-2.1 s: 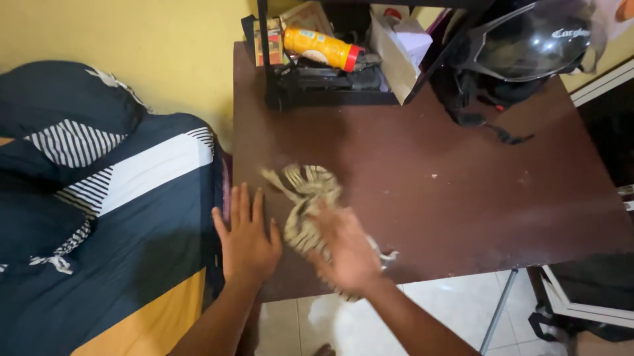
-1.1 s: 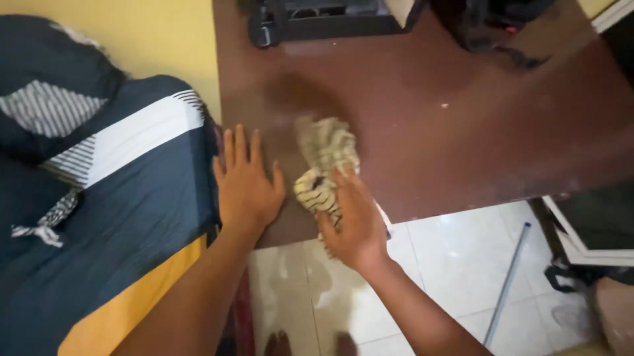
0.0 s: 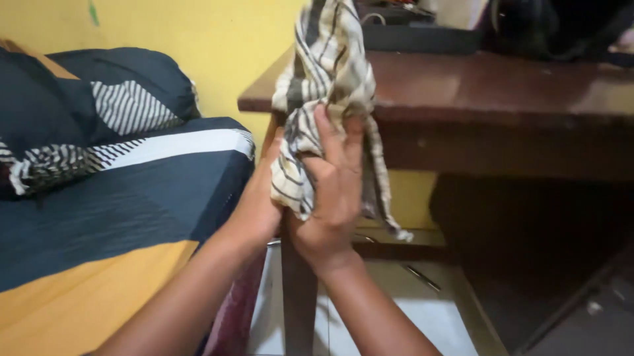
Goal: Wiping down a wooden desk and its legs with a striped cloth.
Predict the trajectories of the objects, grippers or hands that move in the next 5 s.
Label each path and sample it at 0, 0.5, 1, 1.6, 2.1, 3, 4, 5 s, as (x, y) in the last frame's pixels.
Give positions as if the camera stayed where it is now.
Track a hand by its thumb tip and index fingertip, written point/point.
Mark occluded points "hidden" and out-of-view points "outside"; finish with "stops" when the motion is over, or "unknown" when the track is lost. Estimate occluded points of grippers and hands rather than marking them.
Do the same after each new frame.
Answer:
striped cloth: (322, 104) (324, 207) (326, 197) (321, 224) (309, 245) (312, 291) (319, 290) (336, 226)
left hand: (279, 145)/(311, 142) (279, 162)/(307, 179) (273, 180)/(289, 180) (279, 242)/(283, 219) (275, 244)/(279, 215) (290, 265)/(292, 239) (299, 291)/(294, 268) (315, 273)/(297, 234)
right hand: (277, 172)/(302, 156) (291, 230)/(299, 202) (317, 203)/(328, 187) (328, 212)/(316, 224) (295, 262)/(319, 230) (337, 264)/(324, 268) (310, 295)/(317, 289) (338, 231)/(326, 219)

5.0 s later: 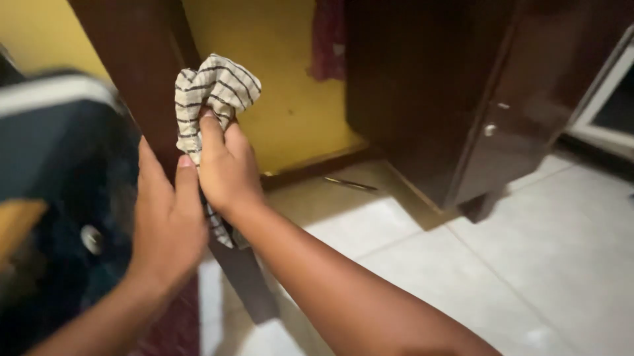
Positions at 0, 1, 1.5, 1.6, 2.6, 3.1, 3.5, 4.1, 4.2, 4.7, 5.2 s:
striped cloth: (208, 114) (186, 61) (190, 63) (194, 49) outside (335, 15) outside outside outside outside outside
left hand: (186, 161)/(154, 131) (136, 81)/(166, 48) (143, 103)/(141, 70) (135, 107)/(157, 60) (199, 34)/outside (214, 28)/outside (234, 20)/outside (227, 32)/outside (224, 40)/outside (215, 34)/outside (275, 21)/outside
right hand: (207, 111)/(199, 115) (190, 26)/(160, 41) (243, 16)/outside (257, 3)/outside outside (273, 32)/outside (322, 1)/outside outside (316, 10)/outside outside outside

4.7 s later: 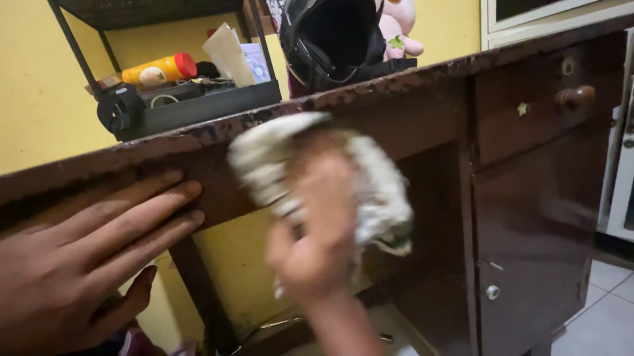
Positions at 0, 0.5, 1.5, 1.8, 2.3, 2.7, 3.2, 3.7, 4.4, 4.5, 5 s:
striped cloth: (332, 178) (433, 184) (510, 184) (500, 189) (500, 226) (496, 231) (493, 221) (494, 224) (487, 253) (500, 237) (509, 209)
left hand: (144, 273)/(190, 217) (209, 253)/(251, 193) (377, 185)/(409, 139) (412, 187)/(440, 140) (450, 203)/(500, 169) (447, 202)/(494, 168) (458, 187)/(498, 158) (449, 200)/(502, 167) (433, 180)/(491, 166) (436, 178)/(494, 166) (440, 176)/(496, 166)
right hand: (290, 216)/(301, 178) (374, 161)/(391, 128) (490, 165)/(526, 132) (476, 170)/(516, 142) (501, 193)/(525, 191) (516, 191)/(531, 189) (500, 184)/(522, 188) (484, 190)/(514, 183) (509, 210)/(527, 211) (505, 194)/(536, 189) (497, 180)/(526, 158)

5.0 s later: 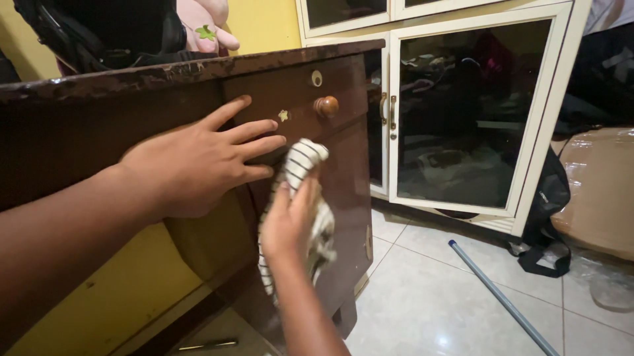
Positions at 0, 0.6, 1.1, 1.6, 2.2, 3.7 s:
striped cloth: (299, 208) (301, 233) (303, 241) (301, 243) (313, 212) (322, 191)
left hand: (220, 186)/(277, 170) (217, 187)/(277, 168) (222, 194)/(274, 170) (227, 190)/(273, 171) (226, 193)/(273, 173) (230, 206)/(273, 171)
right hand: (286, 181)/(310, 158) (296, 200)/(317, 186) (293, 203)/(325, 195) (300, 203)/(327, 201) (322, 175)/(338, 171) (316, 160)/(333, 142)

